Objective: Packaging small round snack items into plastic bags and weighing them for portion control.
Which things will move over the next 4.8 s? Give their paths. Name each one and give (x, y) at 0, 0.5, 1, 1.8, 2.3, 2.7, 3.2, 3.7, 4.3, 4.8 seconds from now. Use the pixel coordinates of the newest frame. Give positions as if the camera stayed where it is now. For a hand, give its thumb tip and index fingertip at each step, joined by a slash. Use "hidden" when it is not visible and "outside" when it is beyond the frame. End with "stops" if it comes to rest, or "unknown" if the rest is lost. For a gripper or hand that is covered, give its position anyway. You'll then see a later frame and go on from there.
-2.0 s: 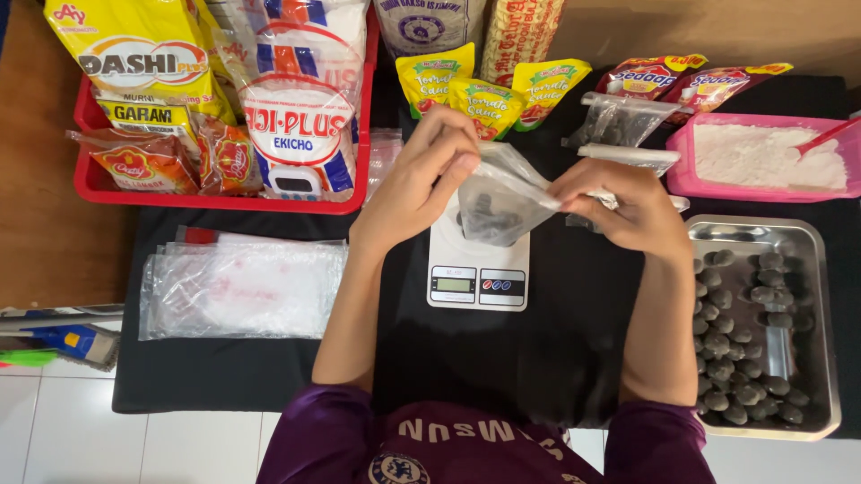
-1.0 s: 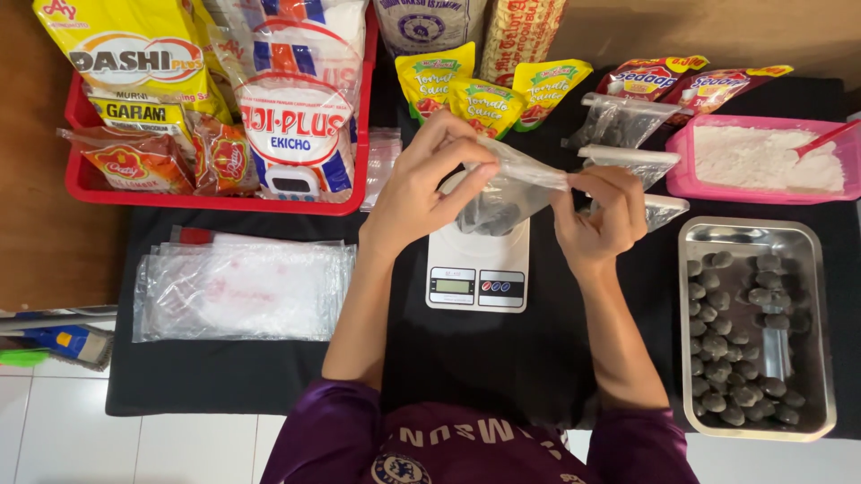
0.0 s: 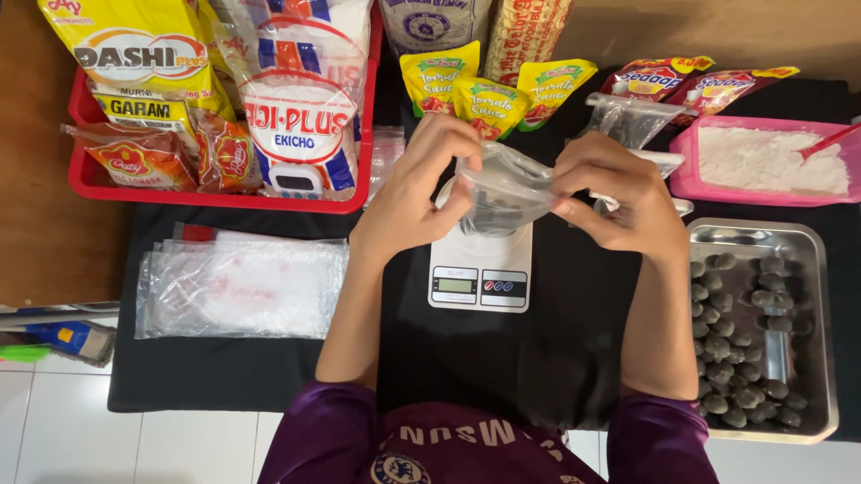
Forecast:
clear plastic bag of dark round snacks: (503, 194) (508, 194) (500, 203) (507, 206) (511, 205) (522, 197) (520, 190) (522, 182) (523, 191) (531, 190)
left hand: (470, 175)/(478, 173) (479, 160)/(490, 156) (447, 143)/(476, 155) (484, 182)/(492, 173) (474, 187)/(497, 189) (485, 218)/(493, 219) (485, 208)/(484, 208) (487, 198)/(504, 203) (500, 194)/(499, 181) (503, 212)/(489, 215)
right hand: (551, 196)/(555, 204) (565, 198)/(565, 189) (568, 184)/(562, 183) (572, 185)/(557, 181) (553, 178)/(559, 178) (559, 152)/(578, 144) (570, 160)/(589, 144) (562, 180)/(583, 139) (579, 172)/(560, 169) (587, 183)/(577, 194)

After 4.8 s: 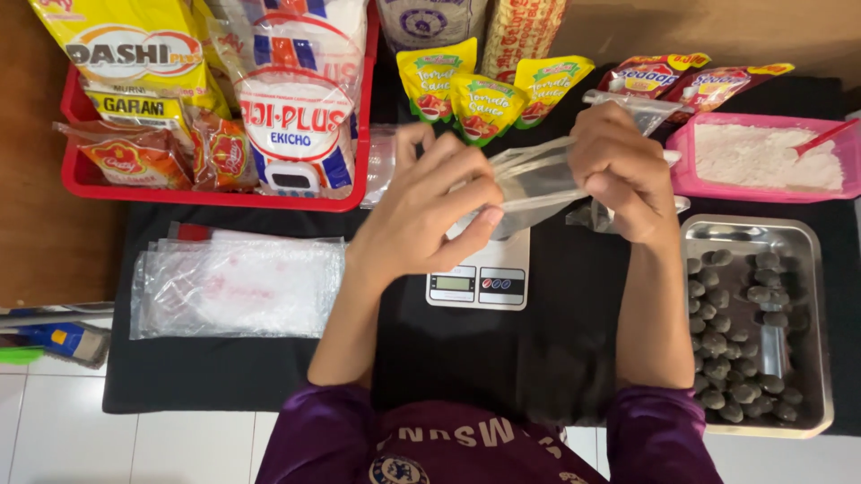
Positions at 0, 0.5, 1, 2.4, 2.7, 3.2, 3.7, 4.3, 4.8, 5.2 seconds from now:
clear plastic bag of dark round snacks: (530, 187) (499, 198) (526, 168) (524, 171) (527, 171) (527, 176) (534, 183) (530, 181) (520, 195) (516, 172)
left hand: (503, 208)/(489, 212) (490, 165)/(472, 183) (495, 125)/(482, 124) (520, 147)/(477, 129) (520, 147)/(469, 136) (518, 155)/(474, 152) (516, 149)/(482, 139) (490, 150)/(454, 100) (501, 218)/(498, 196) (479, 195)/(485, 178)
right hand: (586, 179)/(576, 191) (594, 157)/(583, 159) (632, 156)/(629, 161) (617, 164)/(618, 151) (630, 166)/(630, 156) (627, 141)/(615, 138) (639, 128)/(655, 125) (538, 211)/(545, 201) (506, 218)/(514, 211) (520, 204)/(521, 199)

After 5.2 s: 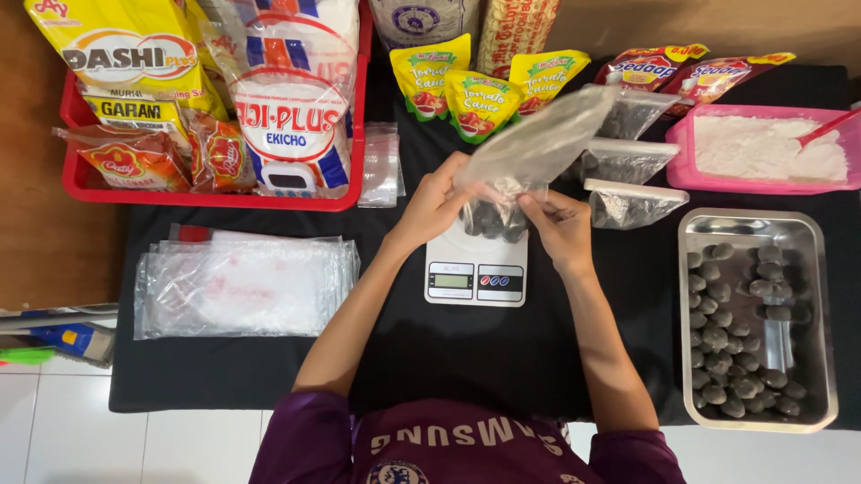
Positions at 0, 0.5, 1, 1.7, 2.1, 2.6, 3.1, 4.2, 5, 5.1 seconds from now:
clear plastic bag of dark round snacks: (514, 167) (494, 150) (494, 146) (505, 147) stops
left hand: (476, 191)/(482, 173) (473, 177)/(443, 126) (490, 199)/(499, 192) (484, 152)/(494, 123) (494, 70)/(496, 60) (496, 23)/(500, 15) (498, 41)/(498, 41) (503, 60)/(502, 39) (482, 46)/(486, 45) (479, 48)/(482, 47)
right hand: (519, 199)/(519, 194) (525, 189)/(516, 201) (519, 186)/(551, 182) (528, 132)/(527, 120) (547, 78)/(542, 69) (563, 50)/(567, 36) (580, 54)/(581, 56) (560, 53)/(571, 46) (585, 75)/(580, 77) (600, 68)/(595, 67)

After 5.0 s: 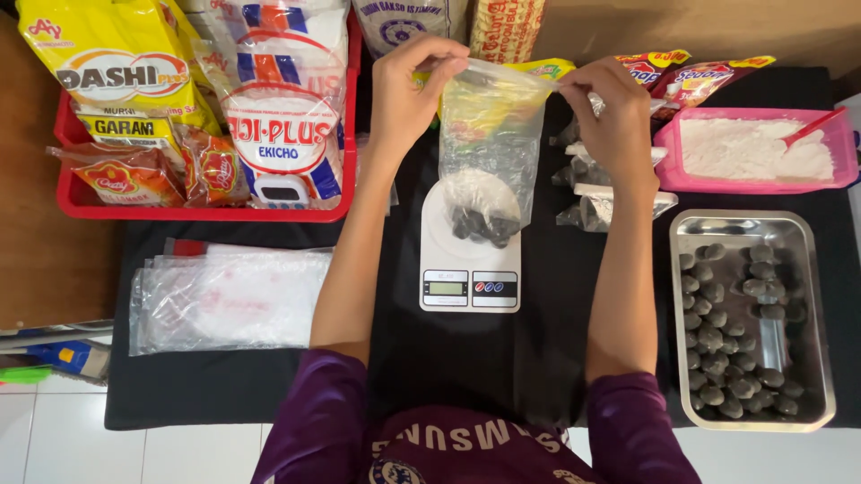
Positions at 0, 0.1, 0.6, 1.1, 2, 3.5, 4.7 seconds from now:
clear plastic bag of dark round snacks: (491, 157) (494, 158) (494, 163) (493, 164) (492, 169) (496, 174) (497, 183)
left hand: (465, 58)/(469, 58) (463, 61)/(465, 59) (459, 79)/(466, 83) (454, 85)/(454, 96) (471, 89)/(469, 90) (453, 116)/(467, 121) (464, 116)/(477, 117)
right hand: (569, 83)/(564, 86) (583, 77)/(578, 76) (564, 79)/(563, 83) (571, 93)/(559, 102) (475, 88)/(483, 93) (572, 120)/(565, 125) (565, 127)/(567, 126)

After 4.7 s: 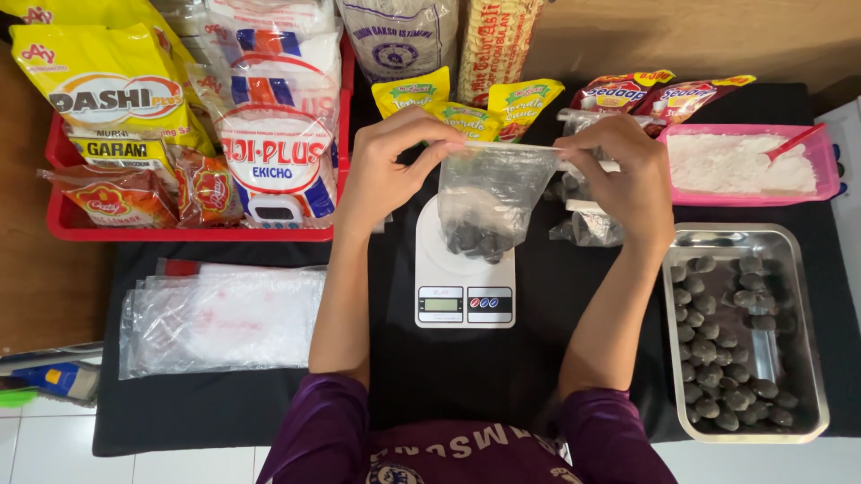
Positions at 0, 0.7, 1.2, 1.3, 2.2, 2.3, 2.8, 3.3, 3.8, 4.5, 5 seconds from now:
left hand: (458, 138)/(470, 140) (455, 150)/(456, 146) (449, 165)/(456, 160) (457, 165)/(458, 161) (461, 161)/(466, 157) (463, 162)/(466, 159) (451, 166)/(457, 162) (456, 175)/(460, 171) (461, 178)/(461, 165) (460, 180)/(463, 176) (452, 184)/(453, 177)
right hand: (556, 147)/(558, 146) (555, 152)/(560, 151) (558, 155)/(556, 160) (558, 157)/(557, 162) (525, 160)/(529, 163) (536, 165)/(539, 164) (553, 172)/(555, 174) (546, 185)/(552, 182) (478, 168)/(484, 176) (545, 176)/(543, 173) (545, 180)/(546, 177)

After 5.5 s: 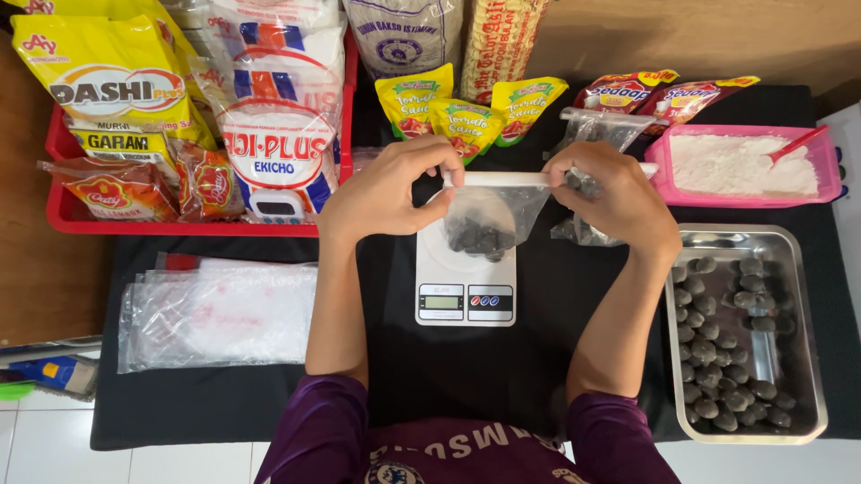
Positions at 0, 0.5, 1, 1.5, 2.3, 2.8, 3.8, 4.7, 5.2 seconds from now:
right hand: (549, 187)/(550, 183) (509, 190)/(514, 175) (498, 182)/(502, 189) (542, 190)/(550, 190) (545, 200)/(550, 190) (545, 202)/(552, 191) (514, 196)/(529, 202) (547, 205)/(554, 193) (546, 210)/(554, 199)

